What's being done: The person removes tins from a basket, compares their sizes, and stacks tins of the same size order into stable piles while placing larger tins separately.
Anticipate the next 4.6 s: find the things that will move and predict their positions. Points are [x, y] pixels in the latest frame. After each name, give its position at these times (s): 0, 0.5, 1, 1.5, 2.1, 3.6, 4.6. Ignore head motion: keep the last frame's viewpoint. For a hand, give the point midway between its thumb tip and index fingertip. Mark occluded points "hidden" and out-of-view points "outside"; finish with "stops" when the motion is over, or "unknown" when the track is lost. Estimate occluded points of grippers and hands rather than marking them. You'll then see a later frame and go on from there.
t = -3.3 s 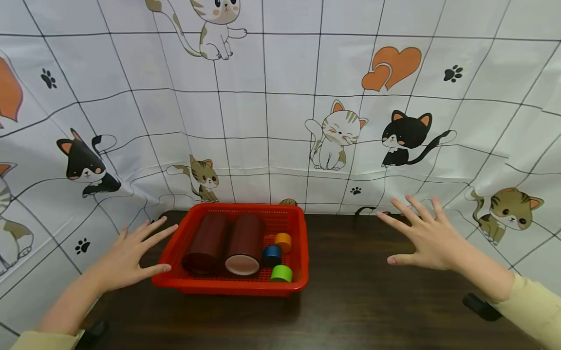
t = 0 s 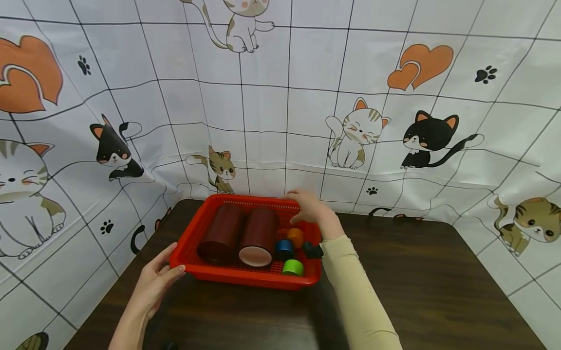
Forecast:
small orange tin: [295, 237] [295, 237] [295, 237] [295, 238] [295, 237] [313, 207] [346, 227]
right hand: [282, 209] [284, 222] [288, 230] [290, 235] [288, 236] [309, 207] [340, 223]

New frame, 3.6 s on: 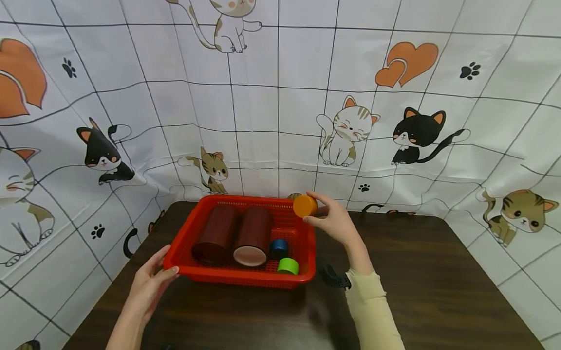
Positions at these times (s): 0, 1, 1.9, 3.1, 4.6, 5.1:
small orange tin: [305, 205] [338, 224] [336, 250] [336, 268] stops
right hand: [301, 205] [333, 221] [332, 249] [331, 263] stops

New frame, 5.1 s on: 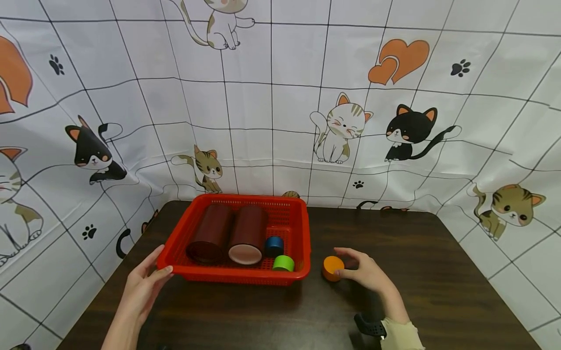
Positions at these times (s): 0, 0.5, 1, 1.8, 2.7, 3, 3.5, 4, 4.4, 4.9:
right hand: [330, 259] [328, 234] [307, 209] [275, 212] [268, 240] [269, 242] [269, 245] [268, 246] [269, 247] [270, 239]

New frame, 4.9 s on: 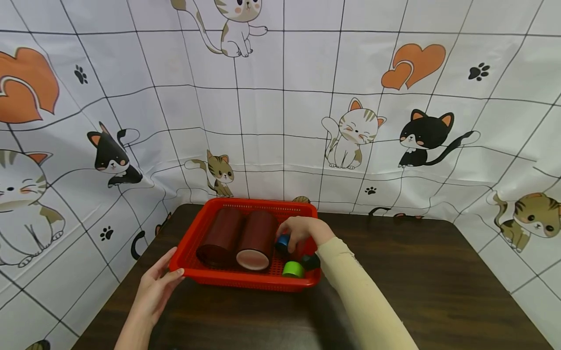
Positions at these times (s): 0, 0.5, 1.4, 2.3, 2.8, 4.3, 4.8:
small blue tin: [284, 244] [286, 232] [311, 222] [341, 230] [345, 238] [347, 263] [347, 266]
right hand: [280, 244] [282, 231] [309, 220] [335, 229] [338, 238] [342, 259] [342, 261]

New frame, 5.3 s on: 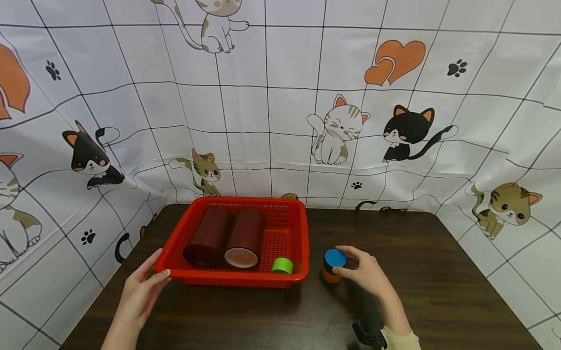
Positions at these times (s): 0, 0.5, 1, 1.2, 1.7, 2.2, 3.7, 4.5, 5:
right hand: [330, 256] [330, 255] [329, 241] [324, 232] [302, 213] [281, 208] [268, 244] [268, 260] [270, 268]

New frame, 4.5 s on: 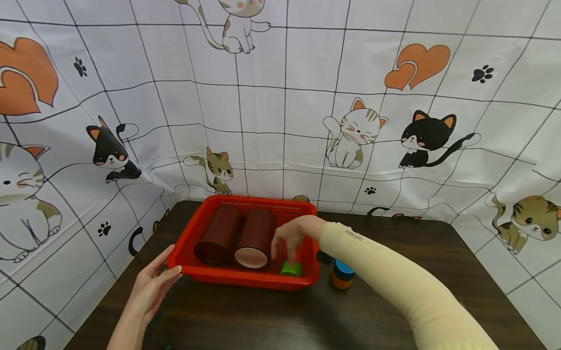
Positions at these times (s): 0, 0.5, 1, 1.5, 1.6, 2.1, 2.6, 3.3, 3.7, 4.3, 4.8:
small green tin: [292, 268] [292, 268] [290, 269] [288, 267] [288, 266] [286, 258] [285, 250] [286, 229] [309, 220] [341, 226] [353, 239]
right hand: [279, 262] [281, 270] [283, 272] [282, 270] [282, 268] [282, 259] [280, 249] [281, 229] [304, 219] [337, 224] [349, 237]

